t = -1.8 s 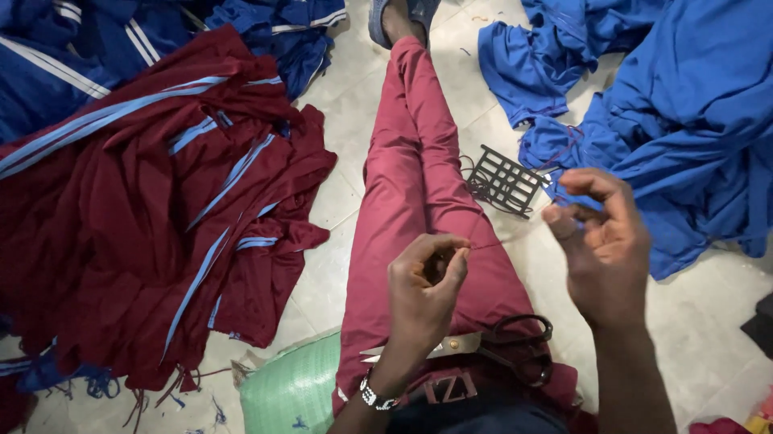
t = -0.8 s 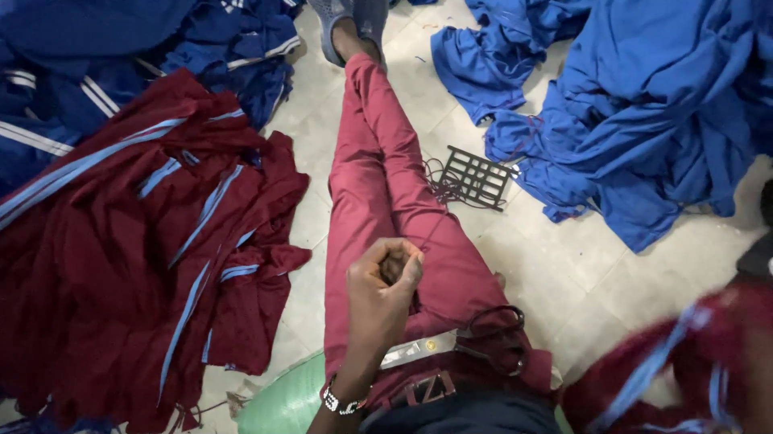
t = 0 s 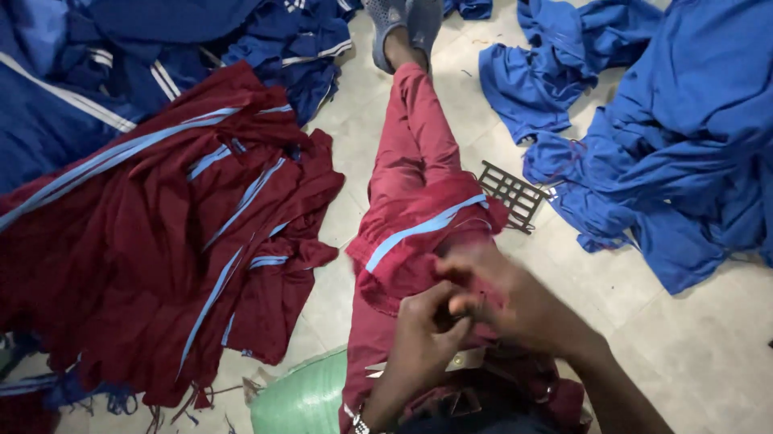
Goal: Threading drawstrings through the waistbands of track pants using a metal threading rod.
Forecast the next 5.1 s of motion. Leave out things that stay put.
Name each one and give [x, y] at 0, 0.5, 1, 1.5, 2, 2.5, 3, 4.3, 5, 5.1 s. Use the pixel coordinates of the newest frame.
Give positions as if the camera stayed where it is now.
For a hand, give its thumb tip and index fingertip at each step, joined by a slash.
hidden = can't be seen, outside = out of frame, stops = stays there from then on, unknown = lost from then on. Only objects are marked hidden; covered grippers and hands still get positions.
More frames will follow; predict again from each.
maroon track pants with light blue stripes: [423, 235] [422, 221] [397, 175] [371, 77] [495, 177] [527, 209] [457, 187] [513, 256] [514, 273] [513, 273]
thin metal threading rod: [539, 311] [578, 327] hidden hidden hidden [709, 96] hidden [616, 158] [553, 236] [547, 235]
thin maroon drawstring: [511, 256] [529, 270] hidden hidden hidden hidden [553, 237] hidden hidden hidden
left hand: [467, 317]/[474, 306] [389, 297]/[430, 266] [277, 106]/[278, 97] outside [420, 130]/[448, 112] [459, 232]/[468, 207] [404, 184]/[404, 172] [459, 258]/[522, 224] [471, 270]/[534, 235] [472, 269]/[536, 235]
right hand: [449, 305]/[436, 266] [579, 287]/[564, 293] unknown

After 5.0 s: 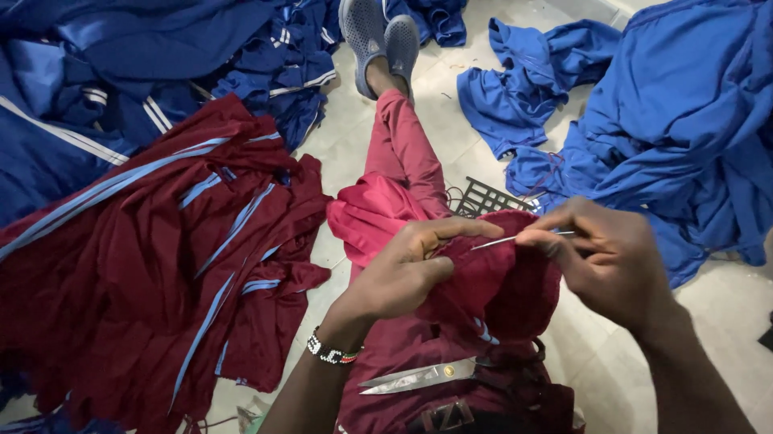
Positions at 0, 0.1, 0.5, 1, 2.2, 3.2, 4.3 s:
maroon track pants with light blue stripes: [483, 275] [482, 275] [491, 285] [470, 253] [464, 262] [422, 230] [408, 228]
left hand: [444, 275]/[499, 238] [444, 273]/[501, 238] [478, 266]/[508, 234] [430, 252]/[447, 227] [461, 251]/[450, 234] [471, 258]/[469, 261] [479, 250]/[487, 235]
right hand: [525, 241]/[519, 239] [532, 239]/[525, 240] [494, 242]/[503, 215] [504, 238]/[509, 233] [479, 245]/[479, 235] [491, 229]/[490, 246] [464, 249]/[478, 211]

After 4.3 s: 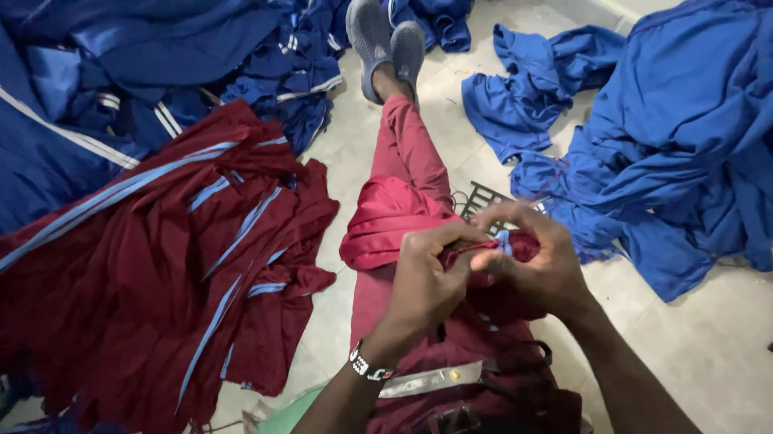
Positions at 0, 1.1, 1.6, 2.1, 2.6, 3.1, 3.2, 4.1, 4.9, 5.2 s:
maroon track pants with light blue stripes: [417, 229] [449, 263] [419, 239] [451, 239] [460, 238] [498, 265] [488, 268] [461, 271] [459, 276] [463, 282]
left hand: [487, 251]/[495, 236] [456, 264]/[459, 245] [473, 268]/[467, 270] [474, 254]/[455, 284] [470, 270]/[443, 317] [487, 235]/[481, 222] [479, 228]/[480, 215] [434, 244]/[428, 233] [431, 261]/[426, 251] [456, 256]/[452, 245]
right hand: [472, 250]/[486, 213] [457, 256]/[457, 236] [469, 233]/[477, 248] [578, 217]/[556, 225] [561, 201]/[556, 168] [523, 202]/[536, 191] [481, 234]/[491, 192] [476, 233]/[475, 221] [483, 225]/[491, 219] [474, 236]/[483, 230]

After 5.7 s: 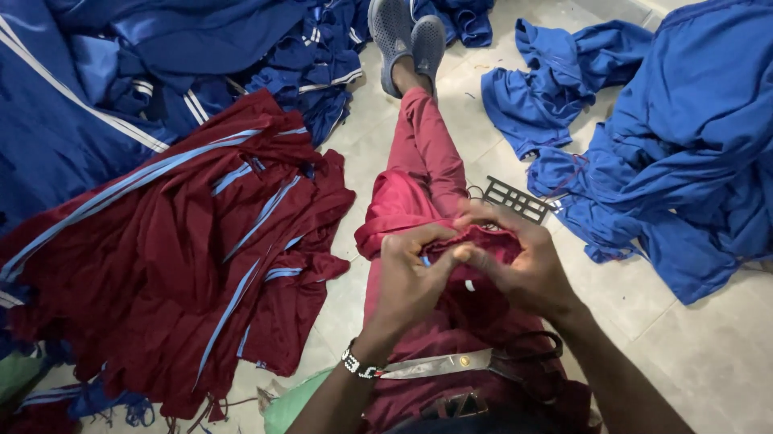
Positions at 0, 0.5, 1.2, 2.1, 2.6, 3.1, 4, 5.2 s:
maroon track pants with light blue stripes: [465, 271] [471, 261] [443, 237] [451, 243] [474, 239] [473, 243] [511, 160] [457, 209]
left hand: [471, 247]/[469, 233] [463, 253]/[467, 233] [472, 258]/[473, 251] [462, 233]/[465, 235] [469, 230]/[449, 263] [483, 220]/[492, 204] [440, 148]/[445, 114] [469, 193]/[472, 181]
right hand: [458, 246]/[463, 218] [495, 220]/[498, 217] [476, 232]/[487, 236] [522, 252]/[539, 249] [544, 275]/[514, 163] [482, 217]/[483, 178] [619, 150]/[630, 181] [450, 193]/[453, 177]

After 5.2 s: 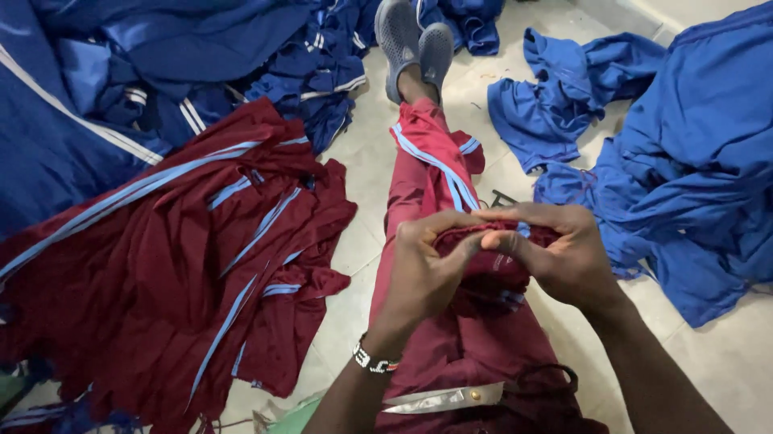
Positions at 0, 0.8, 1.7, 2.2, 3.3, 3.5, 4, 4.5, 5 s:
maroon track pants with light blue stripes: [477, 253] [472, 246] [480, 250] [486, 264] [446, 197] [444, 220] [446, 232] [453, 234] [449, 222]
left hand: [491, 236]/[494, 224] [442, 265]/[459, 236] [494, 264]/[495, 267] [498, 271]/[497, 272] [444, 244]/[453, 218] [413, 242]/[441, 238] [457, 265]/[416, 226] [401, 274]/[414, 273] [461, 243]/[433, 217]
right hand: [471, 236]/[474, 219] [491, 240]/[501, 226] [508, 259]/[524, 262] [520, 265]/[540, 270] [457, 261]/[453, 257] [435, 281]/[425, 266] [493, 201]/[439, 207] [537, 156]/[504, 192] [452, 233]/[456, 261]

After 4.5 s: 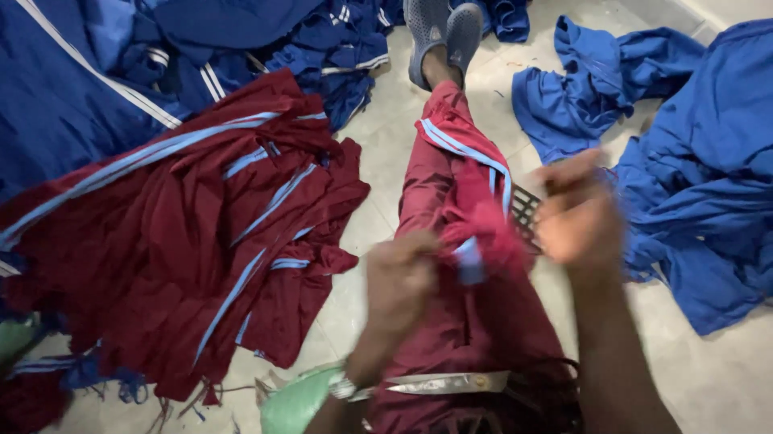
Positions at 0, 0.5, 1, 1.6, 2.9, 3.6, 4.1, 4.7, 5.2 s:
maroon track pants with light blue stripes: [481, 223] [479, 210] [474, 214] [499, 249] [495, 253] [493, 231] [499, 202] [486, 203] [508, 206]
left hand: [423, 260]/[436, 260] [492, 232]/[464, 203] [480, 256]/[467, 245] [495, 235]/[491, 229] [495, 238]/[488, 243] [495, 221]/[489, 210] [430, 219]/[441, 194] [480, 230]/[456, 206] [483, 252]/[476, 249]
right hand: [576, 148]/[537, 183] [479, 222]/[481, 251] [497, 227]/[499, 213] [524, 238]/[516, 224] [492, 245]/[482, 222] [505, 226]/[516, 235] [441, 234]/[431, 235] [491, 181]/[463, 187] [569, 103]/[544, 136]

